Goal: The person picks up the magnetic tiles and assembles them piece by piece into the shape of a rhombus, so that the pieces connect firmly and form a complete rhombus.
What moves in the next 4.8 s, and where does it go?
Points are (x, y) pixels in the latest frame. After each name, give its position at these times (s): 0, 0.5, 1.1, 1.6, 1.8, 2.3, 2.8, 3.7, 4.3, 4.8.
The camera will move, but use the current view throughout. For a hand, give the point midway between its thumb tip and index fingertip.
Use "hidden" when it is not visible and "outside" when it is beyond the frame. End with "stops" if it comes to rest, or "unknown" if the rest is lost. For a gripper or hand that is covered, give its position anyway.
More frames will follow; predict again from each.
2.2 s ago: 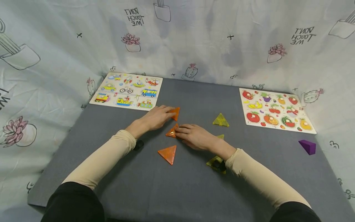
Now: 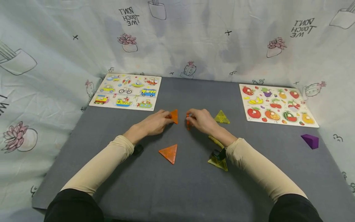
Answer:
orange triangular magnetic tile: (188, 123) (185, 122) (182, 119) stops
orange triangular magnetic tile: (170, 153) (170, 153) (170, 153) (170, 153) (170, 153) (170, 153) (171, 154) (165, 143) (163, 141) (160, 134)
left hand: (168, 123) (170, 126) (171, 127) (171, 126) (171, 126) (171, 128) (172, 148) (164, 143) (164, 143) (158, 136)

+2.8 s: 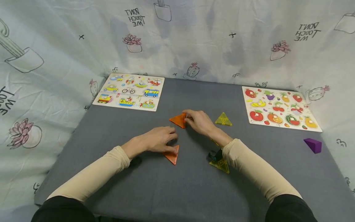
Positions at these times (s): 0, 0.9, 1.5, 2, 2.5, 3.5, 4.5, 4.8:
orange triangular magnetic tile: (178, 121) (178, 121) (178, 121) (178, 122) (180, 125) (180, 129) stops
orange triangular magnetic tile: (172, 154) (167, 143) (165, 142) (162, 134) (158, 130) (166, 126) (170, 127) (170, 126)
left hand: (174, 148) (166, 143) (166, 144) (160, 136) (157, 132) (161, 127) (164, 126) (166, 123)
right hand: (182, 117) (183, 116) (182, 116) (183, 117) (185, 119) (184, 123) stops

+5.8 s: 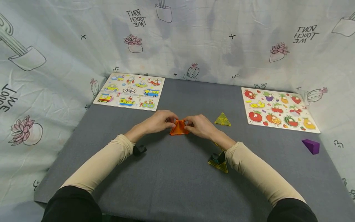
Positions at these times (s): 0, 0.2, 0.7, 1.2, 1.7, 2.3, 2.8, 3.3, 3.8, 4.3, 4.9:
orange triangular magnetic tile: (177, 131) (179, 131) (180, 131) (180, 128) (177, 124) stops
orange triangular magnetic tile: (183, 126) (182, 127) (182, 127) (182, 124) (179, 121) stops
yellow triangular magnetic tile: (222, 120) (222, 120) (222, 120) (222, 120) (222, 120) (222, 120) (222, 120) (222, 120) (225, 119) (217, 121) (215, 126)
yellow triangular magnetic tile: (216, 145) (216, 145) (216, 145) (216, 145) (216, 145) (216, 145) (216, 145) (223, 141) (228, 139) (233, 135) (231, 133)
left hand: (176, 124) (176, 124) (173, 132) (171, 127) (168, 123) (188, 119) (207, 126) (216, 135) (216, 133) (211, 132) (208, 138)
right hand: (181, 125) (181, 126) (181, 126) (182, 124) (189, 124) (208, 124) (220, 129) (218, 137) (223, 137) (230, 131) (227, 133)

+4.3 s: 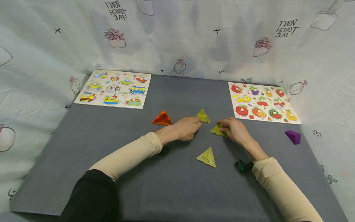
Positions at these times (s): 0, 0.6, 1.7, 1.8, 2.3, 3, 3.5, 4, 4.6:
yellow triangular magnetic tile: (203, 117) (201, 122) (202, 125) (203, 124) (205, 125) (206, 126) (205, 126) (205, 126) hidden
yellow triangular magnetic tile: (219, 130) (217, 128) (216, 123) (215, 123) (213, 123) (212, 123) (213, 123) (212, 123) hidden
yellow triangular magnetic tile: (207, 157) (207, 157) (207, 157) (207, 157) (207, 157) (207, 157) (209, 160) (205, 156) (191, 140)
left hand: (199, 128) (196, 134) (197, 137) (198, 137) (200, 138) (202, 145) (207, 162) (201, 159) (186, 144)
right hand: (218, 127) (215, 129) (217, 118) (217, 118) (214, 119) stops

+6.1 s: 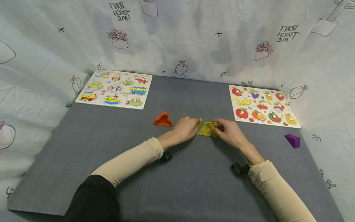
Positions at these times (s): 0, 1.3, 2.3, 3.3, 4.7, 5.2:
orange triangular magnetic tile: (163, 123) (163, 123) (165, 124) (169, 131) (180, 131) (184, 132)
orange triangular magnetic tile: (167, 119) (167, 119) (168, 120) (170, 125) (181, 126) (186, 127)
orange triangular magnetic tile: (160, 119) (160, 119) (162, 122) (167, 131) (178, 132) (182, 133)
yellow triangular magnetic tile: (205, 131) (204, 131) (205, 132) (206, 132) (199, 133) (197, 133)
yellow triangular magnetic tile: (212, 128) (209, 129) (210, 130) (209, 134) (201, 134) (199, 135)
yellow triangular magnetic tile: (199, 123) (202, 127) (204, 127) (206, 127) (200, 127) (198, 128)
left hand: (194, 128) (189, 126) (165, 114) (169, 123) (174, 132) (178, 134)
right hand: (210, 126) (208, 125) (208, 126) (210, 128) (203, 134) (202, 134)

